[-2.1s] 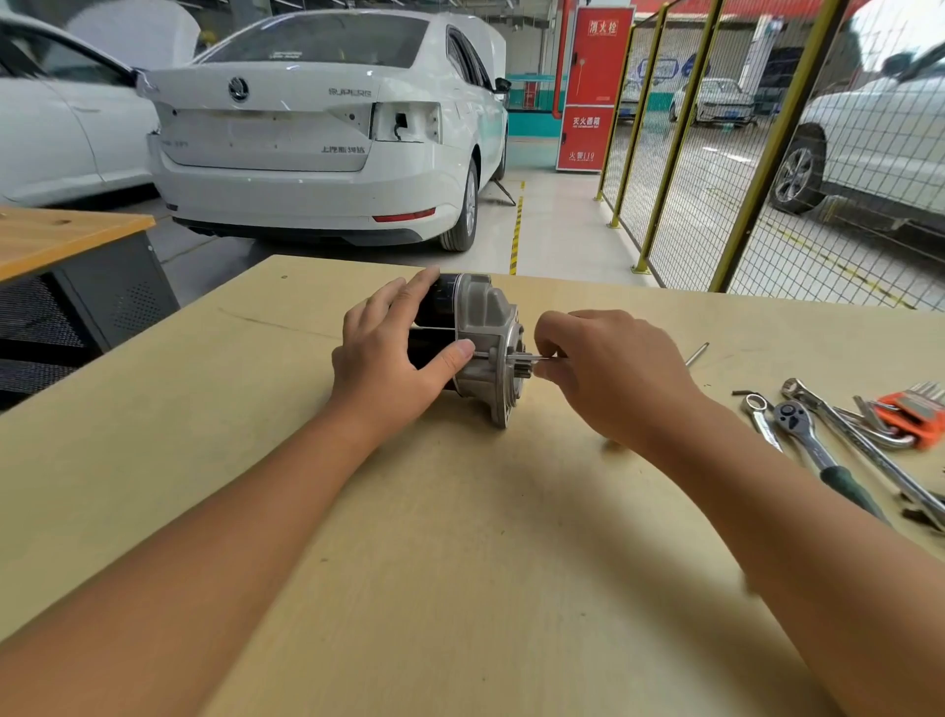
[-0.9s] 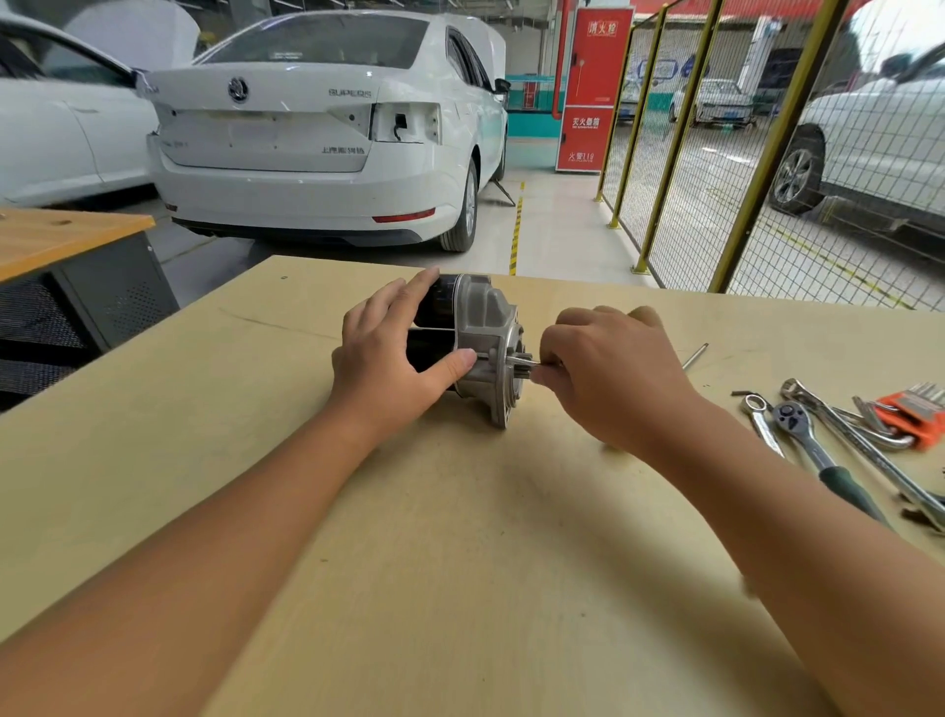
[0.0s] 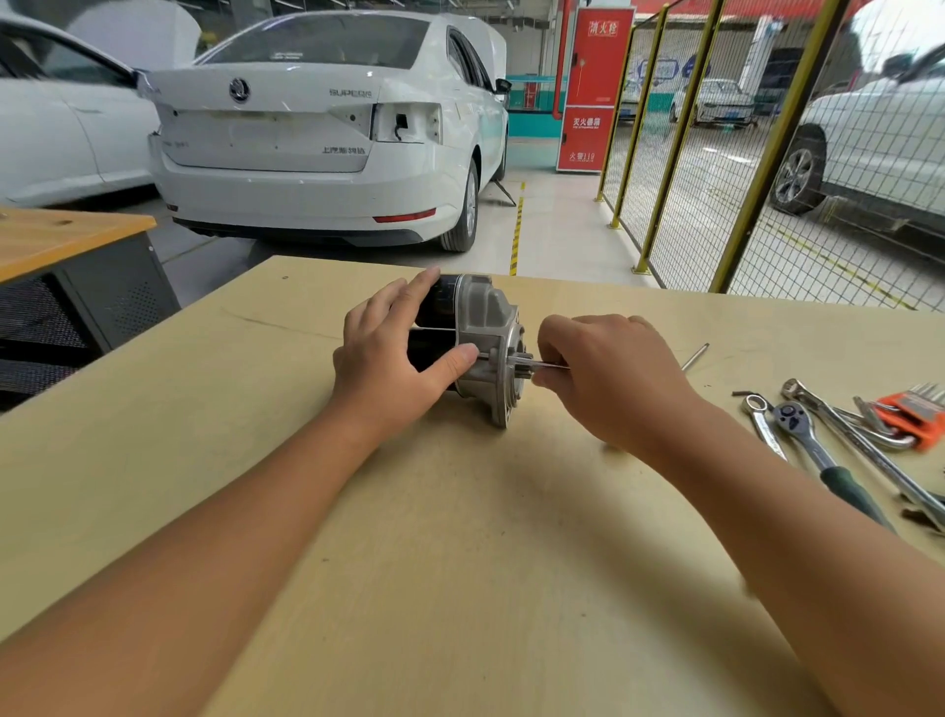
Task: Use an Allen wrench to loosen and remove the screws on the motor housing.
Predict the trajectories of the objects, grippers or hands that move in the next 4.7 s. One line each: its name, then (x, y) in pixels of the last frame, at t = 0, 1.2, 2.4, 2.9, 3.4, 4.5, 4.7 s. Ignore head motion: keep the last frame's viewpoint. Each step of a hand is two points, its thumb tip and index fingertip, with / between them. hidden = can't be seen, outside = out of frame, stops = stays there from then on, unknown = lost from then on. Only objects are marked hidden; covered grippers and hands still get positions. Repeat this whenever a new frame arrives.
silver L-shaped Allen wrench: (549, 365) (539, 363) (528, 358) (527, 356) (522, 358) (535, 361) (545, 363)
right hand: (531, 365)/(556, 359) (527, 361)/(545, 365) (531, 349)/(549, 358) (534, 346)/(542, 356) (530, 348)/(539, 360) (528, 355)/(545, 358) (531, 361)/(551, 355)

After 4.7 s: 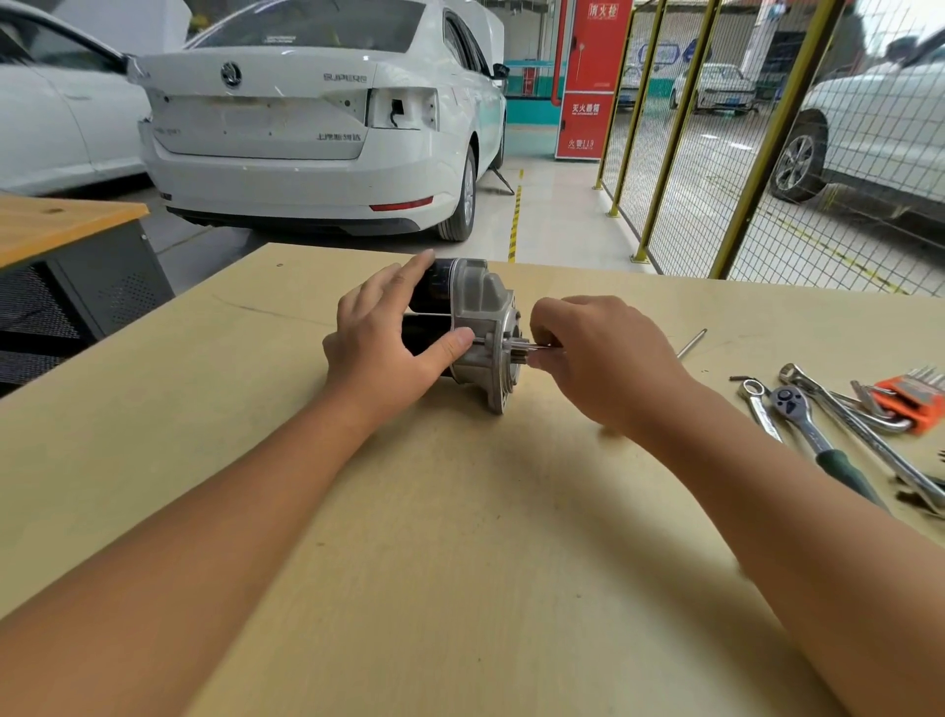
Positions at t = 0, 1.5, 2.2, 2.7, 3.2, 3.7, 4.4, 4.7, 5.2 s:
silver L-shaped Allen wrench: (540, 347) (542, 337) (531, 337) (523, 332) (530, 329) stops
right hand: (527, 345)/(546, 339) (534, 339)/(551, 343) (509, 331)/(515, 333) (512, 332)/(515, 346) (514, 333)/(511, 340) (512, 324)/(513, 337) (509, 321)/(511, 338) (511, 324)/(511, 337) (517, 323)/(510, 335)

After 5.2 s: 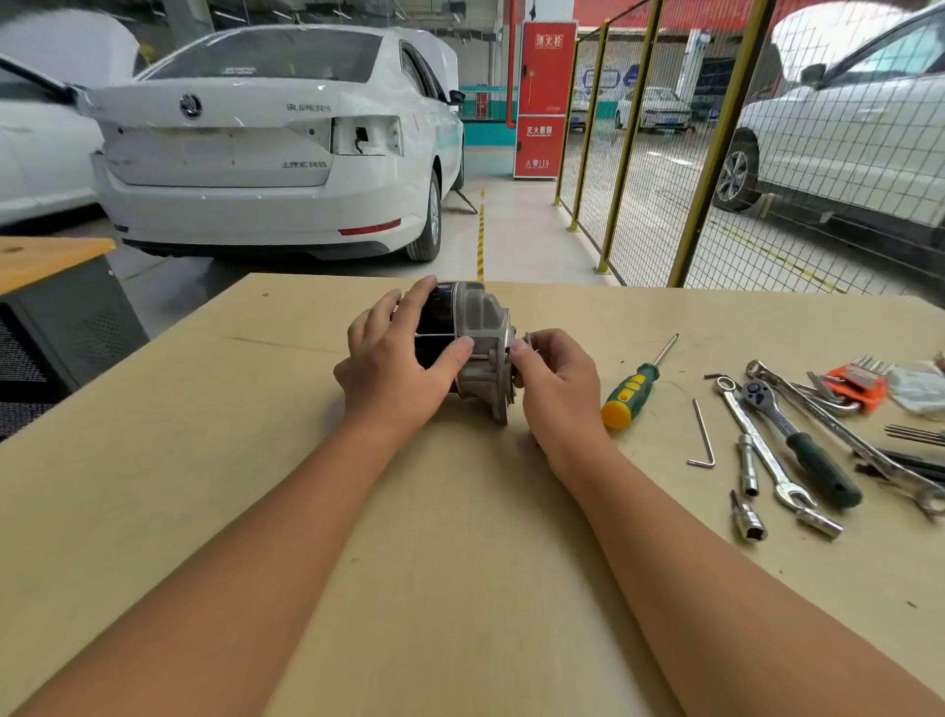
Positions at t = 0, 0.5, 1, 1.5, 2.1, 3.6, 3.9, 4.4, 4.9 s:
silver L-shaped Allen wrench: (529, 342) (527, 342) (527, 341) (527, 343) (528, 344) hidden (530, 349) (532, 345) (547, 347)
right hand: (517, 340)/(511, 351) (517, 338)/(513, 353) (516, 336)/(516, 356) (513, 339)/(516, 359) (515, 346)/(513, 353) (511, 336)/(513, 364) (516, 346)/(516, 369) (512, 341)/(518, 367) (533, 345)/(532, 355)

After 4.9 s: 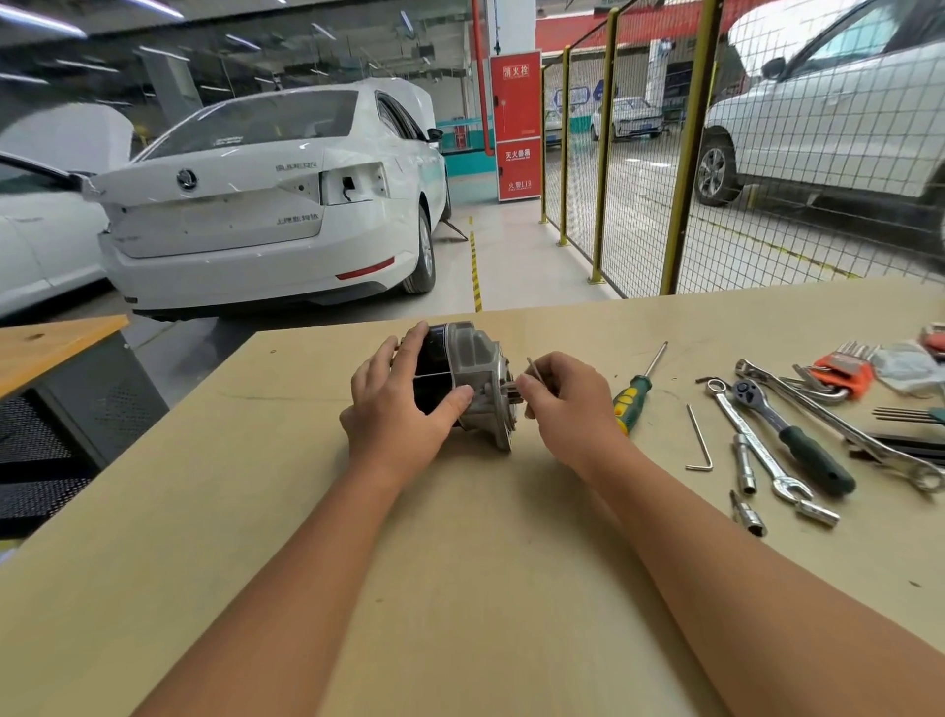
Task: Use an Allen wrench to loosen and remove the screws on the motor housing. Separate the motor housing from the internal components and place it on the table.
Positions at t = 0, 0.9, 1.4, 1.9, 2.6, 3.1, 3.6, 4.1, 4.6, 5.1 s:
black and silver starter motor: (443, 381) (442, 384) (443, 383) (442, 381) (441, 385) (441, 387) (441, 387) (438, 388) (418, 411) (422, 422)
silver L-shaped Allen wrench: (537, 374) (522, 407) (528, 408) (527, 420) (562, 386) (553, 392) (555, 390) (551, 391) (530, 393) (549, 348)
long dark metal screw: hidden (514, 458) (530, 490) (530, 490) (530, 490) (565, 573) (568, 513) stops
left hand: (463, 383)/(418, 322) (456, 396)/(417, 322) (445, 410)/(417, 323) (472, 432)/(431, 319) (472, 433)/(427, 323) (555, 574)/(547, 527) (487, 404)/(483, 378) (440, 443)/(411, 327) (439, 454)/(418, 377) (473, 443)/(467, 370)
right hand: (525, 374)/(524, 383) (512, 419)/(527, 436) (520, 417)/(529, 430) (489, 451)/(514, 431) (536, 382)/(547, 354) (537, 394)/(535, 385) (530, 391)/(536, 384) (530, 392)/(538, 392) (508, 394)/(534, 414) (551, 348)/(543, 386)

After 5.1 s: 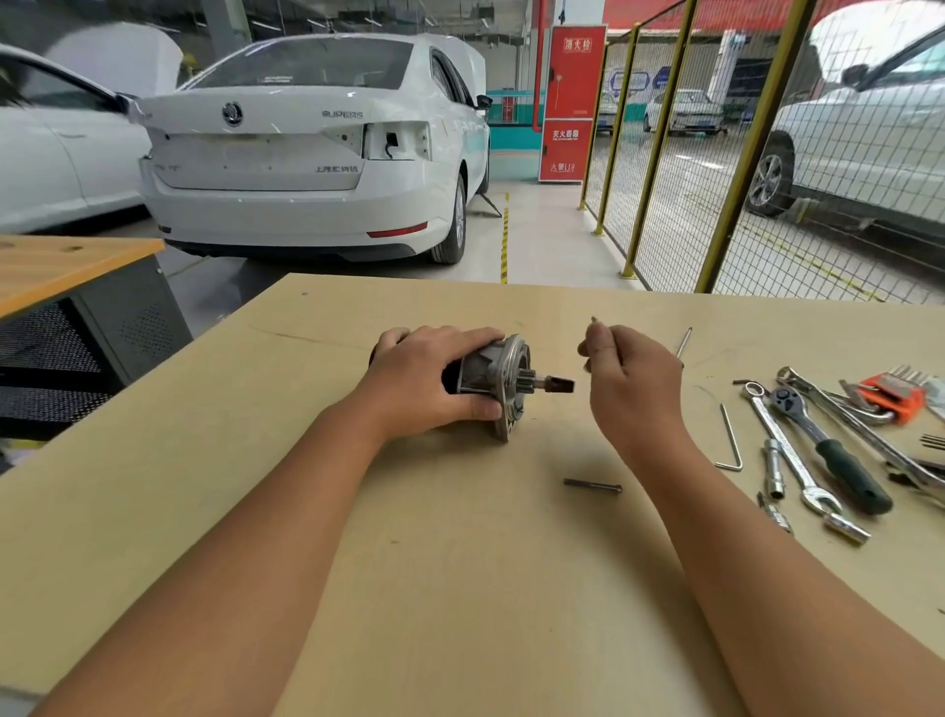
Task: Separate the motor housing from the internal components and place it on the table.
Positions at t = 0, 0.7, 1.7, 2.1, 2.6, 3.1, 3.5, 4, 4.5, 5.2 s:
silver L-shaped Allen wrench: (595, 322) (520, 391) (537, 396) (537, 398) (554, 407) (577, 390) (572, 384) (563, 373) stops
left hand: (505, 406)/(506, 334) (478, 395)/(484, 348) (481, 393)/(482, 345) (483, 396)/(484, 349) (544, 406)/(538, 402) (533, 395)/(532, 396) (524, 390)/(523, 387) (516, 380)/(517, 374) stops
right hand: (597, 322)/(581, 360) (538, 397)/(538, 399) (528, 396)/(523, 403) (518, 396)/(524, 402) (555, 342)/(553, 371) (594, 332)/(613, 399) (583, 366)/(615, 419) (573, 342)/(585, 401) (568, 373)/(574, 395) (590, 331)/(585, 406)

